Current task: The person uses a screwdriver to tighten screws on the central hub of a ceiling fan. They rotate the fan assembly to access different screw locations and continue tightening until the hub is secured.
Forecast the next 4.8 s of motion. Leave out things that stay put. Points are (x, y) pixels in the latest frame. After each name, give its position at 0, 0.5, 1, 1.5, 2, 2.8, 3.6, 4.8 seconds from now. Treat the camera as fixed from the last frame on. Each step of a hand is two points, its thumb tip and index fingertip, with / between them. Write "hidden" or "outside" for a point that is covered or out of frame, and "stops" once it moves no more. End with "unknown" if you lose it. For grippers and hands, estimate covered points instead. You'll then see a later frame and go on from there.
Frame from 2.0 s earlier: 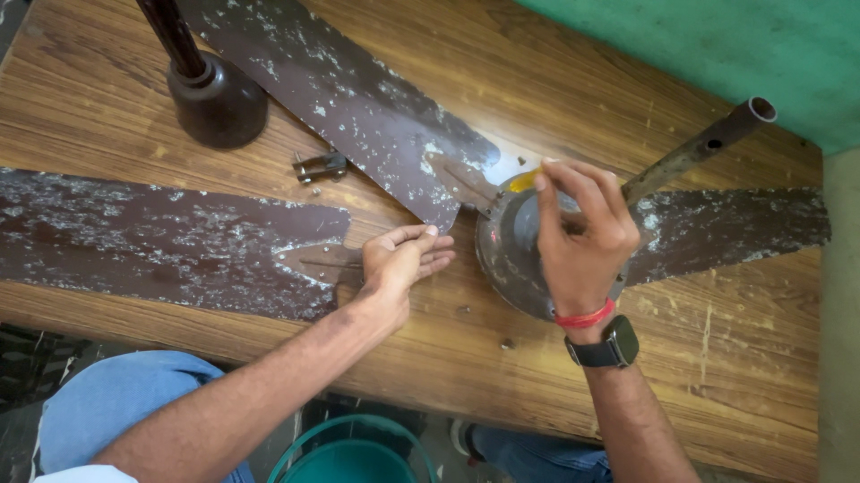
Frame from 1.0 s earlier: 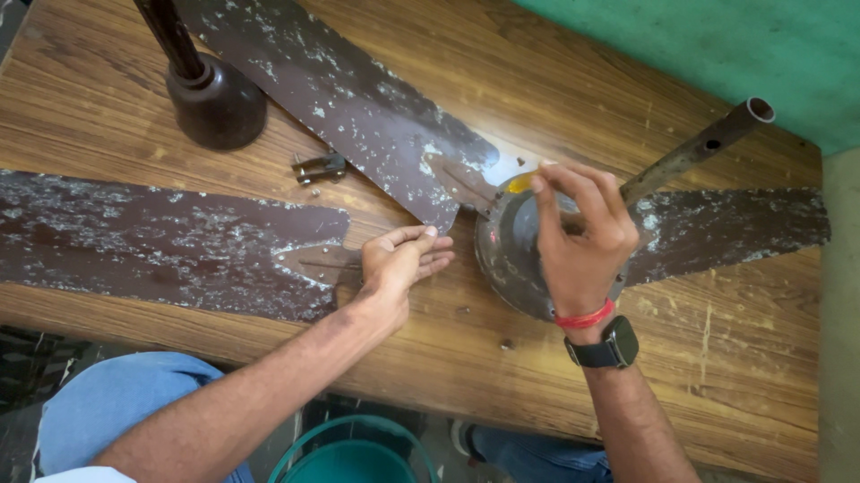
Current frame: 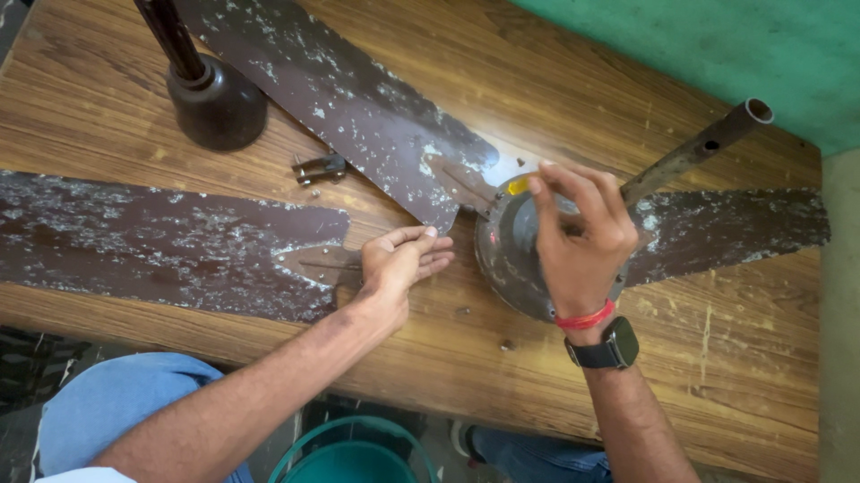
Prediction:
left hand: (429, 235)/(433, 230) (436, 223)/(431, 227) (447, 207)/(442, 205) (446, 208)/(443, 207) (446, 208)/(444, 207) (444, 215)/(439, 244) (465, 214)/(475, 167) (460, 221)/(475, 169)

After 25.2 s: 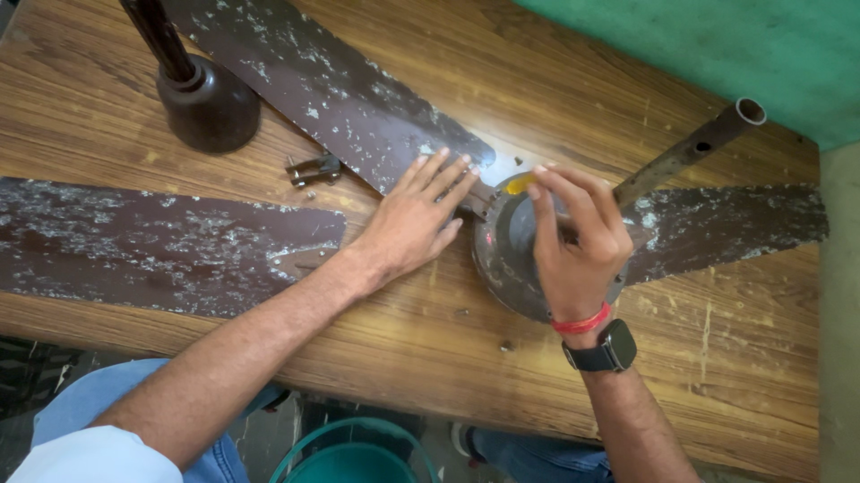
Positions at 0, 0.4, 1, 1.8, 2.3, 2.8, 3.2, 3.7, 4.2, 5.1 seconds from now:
yellow-handled screwdriver: (520, 182) (520, 182) (520, 181) (518, 183) (522, 189) (533, 192) (542, 193) (558, 208) (598, 242) (594, 309)
left hand: (458, 223)/(472, 170) (457, 222)/(471, 171) (458, 221)/(471, 170) (458, 222)/(482, 178) (462, 227)/(493, 188) (461, 226)/(497, 193) (454, 230)/(496, 210) (474, 240)/(487, 227) (443, 281)/(461, 271) (444, 310)/(450, 302)
right hand: (536, 185)/(540, 169) (537, 185)/(543, 167) (535, 187)/(541, 168) (538, 182)/(546, 162) (541, 188)/(547, 166) (553, 189)/(562, 168) (568, 189)/(579, 168) (585, 203)/(597, 185) (635, 231)/(646, 210) (618, 277)/(613, 256)

